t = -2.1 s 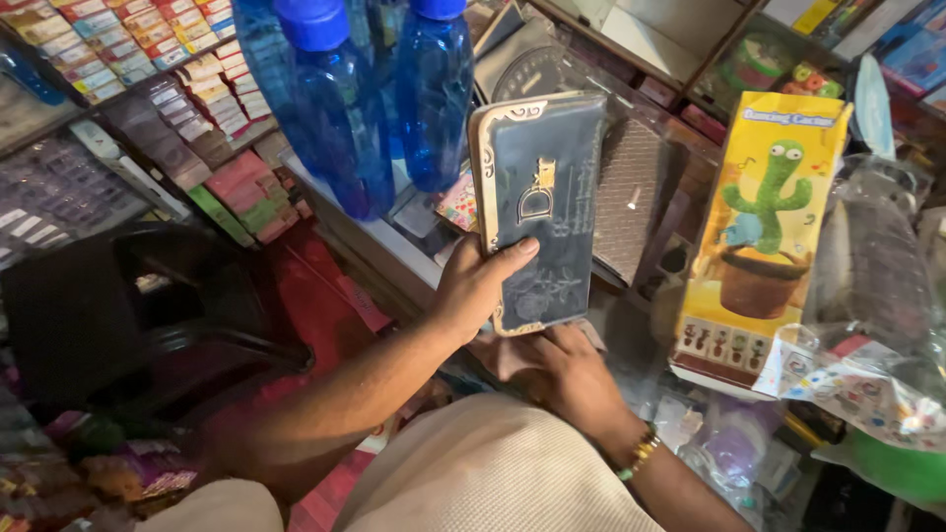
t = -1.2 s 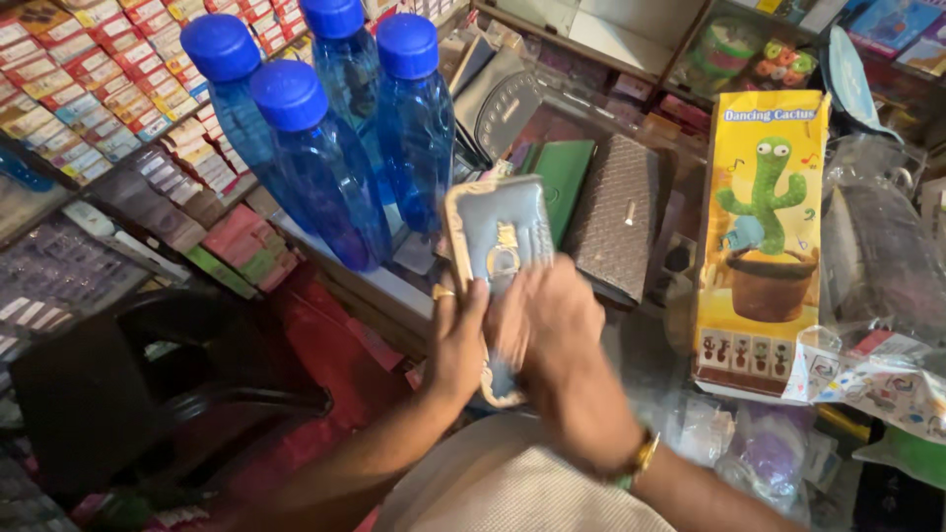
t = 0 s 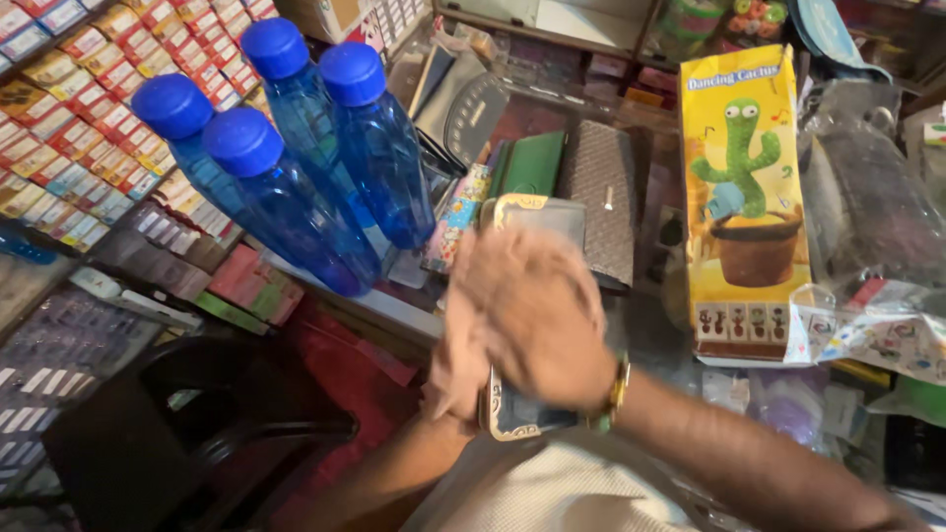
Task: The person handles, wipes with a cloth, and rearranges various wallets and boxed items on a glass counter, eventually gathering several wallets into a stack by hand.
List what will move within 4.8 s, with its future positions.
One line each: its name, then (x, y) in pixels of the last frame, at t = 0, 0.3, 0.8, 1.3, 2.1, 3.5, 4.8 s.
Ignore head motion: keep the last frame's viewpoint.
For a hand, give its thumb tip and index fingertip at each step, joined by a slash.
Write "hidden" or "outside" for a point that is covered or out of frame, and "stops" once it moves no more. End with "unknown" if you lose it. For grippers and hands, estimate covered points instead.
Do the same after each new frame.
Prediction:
black Dior wallet with gold trim: (535, 315) (501, 293) (526, 331) (521, 293) (504, 210) (573, 236) (547, 276)
peach cleaning cloth: (488, 303) (477, 284) (506, 218) (600, 328) (601, 397) (694, 267) (584, 348)
left hand: (477, 311)/(514, 281) (468, 304)/(540, 308) (493, 315)/(526, 286) (533, 276)/(525, 251) (506, 179)/(489, 148) (562, 320)/(578, 214) (536, 294)/(508, 191)
right hand: (481, 334)/(462, 268) (498, 335)/(497, 261) (521, 262)/(536, 187) (633, 299)/(593, 298) (589, 346)/(573, 332) (694, 182)/(672, 200) (560, 275)/(563, 293)

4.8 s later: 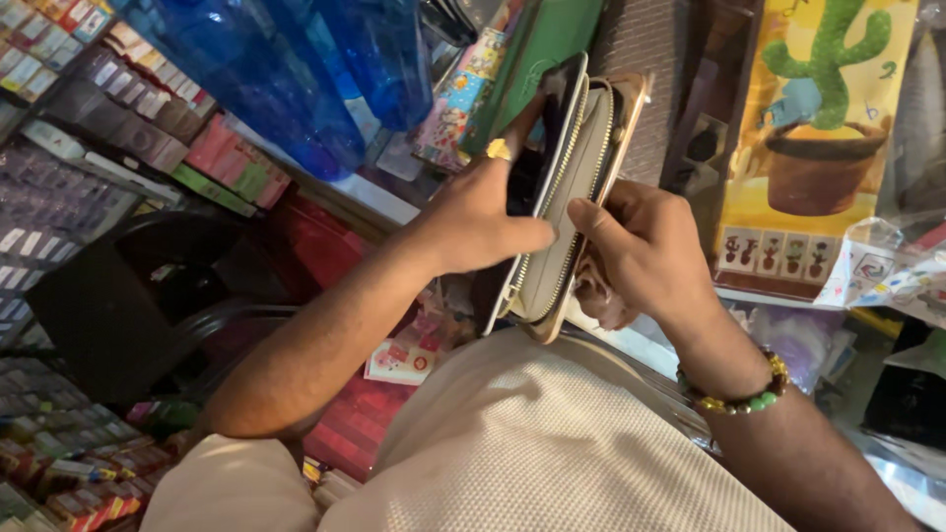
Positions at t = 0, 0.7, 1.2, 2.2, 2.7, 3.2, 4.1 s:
black Dior wallet with gold trim: (569, 204) (564, 202) (567, 196) (523, 252) (493, 275) (501, 285) (505, 281)
peach cleaning cloth: (599, 293) (608, 289) (601, 290) (660, 228) (657, 291) (658, 305) (649, 295)
left hand: (553, 225)/(537, 88) (515, 214)/(520, 70) (512, 212)/(517, 68) (518, 190)/(534, 184) (494, 241)/(527, 208) (507, 275)/(538, 221) (512, 277)/(536, 215)
right hand: (585, 205)/(583, 227) (613, 211)/(601, 222) (617, 214)/(595, 217) (690, 142)/(658, 123) (606, 228)/(590, 186) (610, 235)/(609, 219) (615, 251)/(605, 212)

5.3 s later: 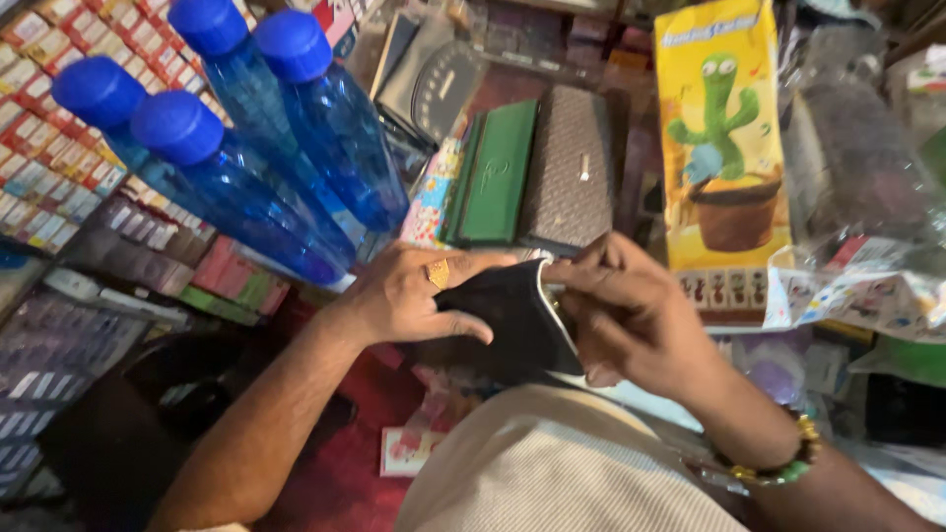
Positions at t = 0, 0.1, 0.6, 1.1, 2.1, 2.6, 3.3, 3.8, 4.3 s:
black Dior wallet with gold trim: (500, 318) (510, 308) (503, 289) (507, 270) (468, 247) (518, 299) (557, 351) (498, 233) (453, 234)
peach cleaning cloth: (599, 352) (573, 261) (570, 257) (596, 328) (579, 242) (596, 313) (596, 287) (609, 318) (594, 388)
left hand: (486, 341)/(506, 260) (493, 336)/(505, 253) (499, 310)/(494, 255) (504, 301)/(499, 243) (435, 245)/(425, 198) (482, 237)/(491, 213) (556, 286)/(497, 185) (423, 123)/(443, 126) (359, 135)/(431, 138)
right hand: (571, 305)/(549, 277) (563, 309)/(542, 286) (552, 305)/(551, 285) (565, 292)/(562, 279) (566, 287)/(554, 292) (577, 240)/(570, 226) (595, 331)/(579, 324) (598, 383)/(584, 377) (631, 358)/(606, 333)

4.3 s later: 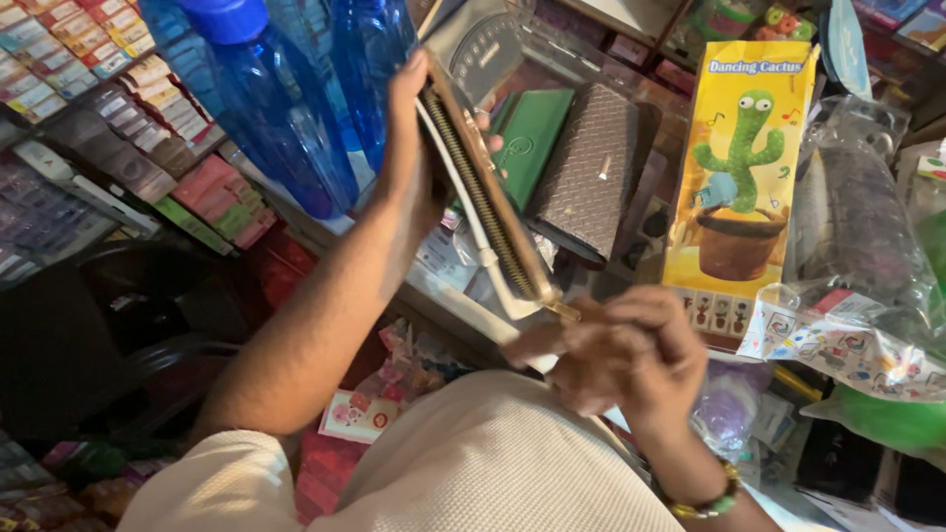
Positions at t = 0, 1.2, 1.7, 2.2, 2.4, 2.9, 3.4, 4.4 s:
black Dior wallet with gold trim: (482, 185) (494, 310) (510, 325) (549, 342) (561, 316) (530, 335) (501, 318) (500, 338)
peach cleaning cloth: (579, 362) (477, 212) (468, 240) (502, 220) (464, 398) (539, 365) (518, 357) (442, 188)
left hand: (418, 61)/(479, 91) (440, 203)/(497, 205) (435, 192)/(508, 170) (469, 220)/(551, 206) (487, 230)/(585, 224) (491, 305)/(507, 280) (455, 294)/(467, 277) (445, 285)/(496, 277)
right hand: (621, 342)/(604, 313) (499, 211)/(492, 157) (516, 253)/(501, 208) (519, 265)/(504, 243) (541, 423)/(522, 422) (590, 390)/(562, 361) (581, 386)/(550, 338) (488, 184)/(478, 138)

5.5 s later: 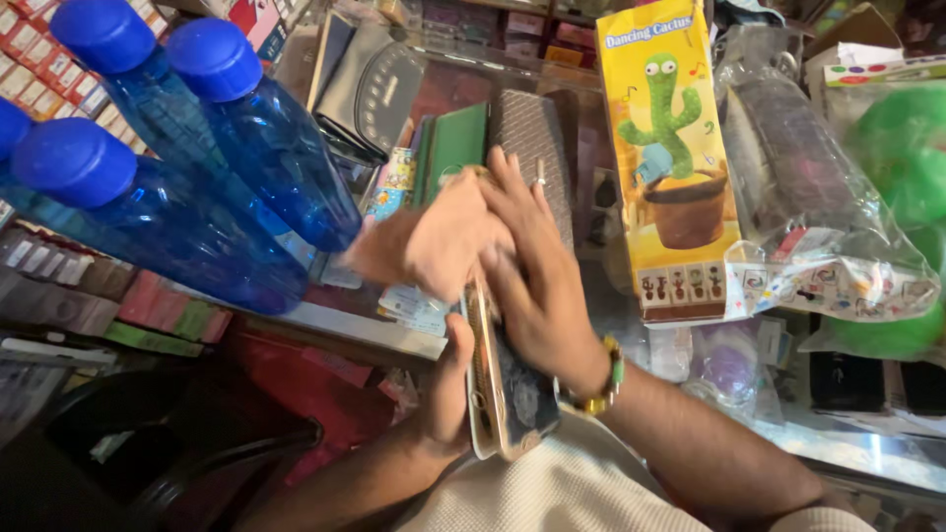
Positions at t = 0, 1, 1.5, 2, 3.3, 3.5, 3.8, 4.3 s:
black Dior wallet with gold trim: (511, 347) (560, 162) (555, 169) stops
peach cleaning cloth: (436, 244) (577, 395) (573, 391) (591, 387) (462, 278) (476, 285) (496, 209) (491, 269)
grey studded wallet: (375, 92) (375, 92) (412, 79) (390, 62) (510, 343) (526, 357) (502, 338) (470, 309)
left hand: (462, 327)/(511, 291) (504, 135)/(511, 107) (457, 121)/(408, 73) (390, 76)/(378, 68) (453, 327)/(524, 289) (469, 348)/(519, 307) (450, 338)/(518, 284) (413, 305)/(500, 275)
right hand: (492, 265)/(492, 185) (625, 386)/(601, 350) (613, 382)/(590, 347) (621, 385)/(597, 344) (518, 329)/(459, 296) (561, 376)/(504, 341) (534, 299)/(510, 224) (577, 276)/(536, 236)

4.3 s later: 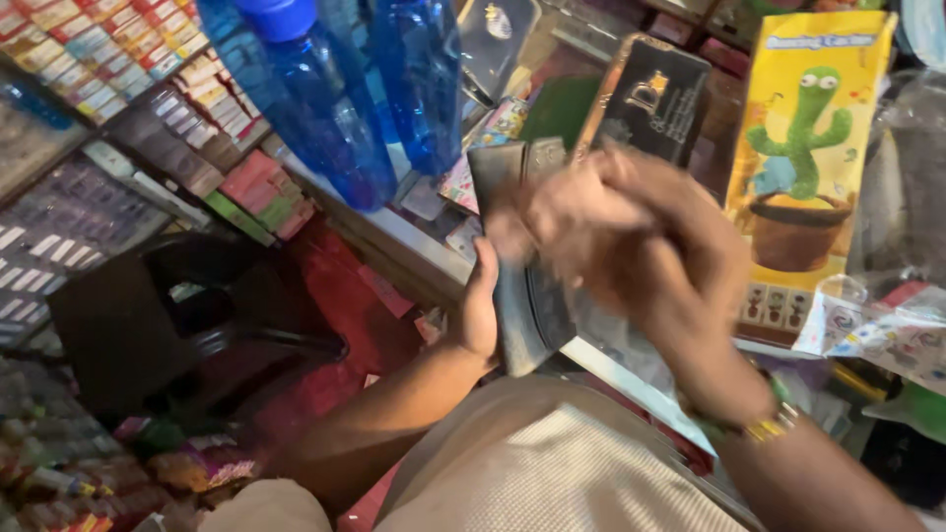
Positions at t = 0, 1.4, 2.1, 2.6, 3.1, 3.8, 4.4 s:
peach cleaning cloth: (562, 214) (482, 319) (565, 174) (642, 223) (597, 294) (567, 214) (523, 168)
grey studded wallet: (526, 259) (497, 233) (564, 298) (565, 280) (575, 280) (558, 277) (531, 299)
left hand: (475, 240)/(563, 235) (434, 239)/(517, 192) (549, 290)/(544, 290) (524, 251)/(513, 203) (545, 259)/(511, 197) (513, 247)/(512, 198) (490, 262)/(539, 252)
right hand: (645, 242)/(617, 189) (569, 379)/(522, 347) (601, 147)/(596, 86) (698, 239)/(707, 180) (633, 262)/(633, 205) (596, 271)/(592, 205) (532, 237)/(557, 154)

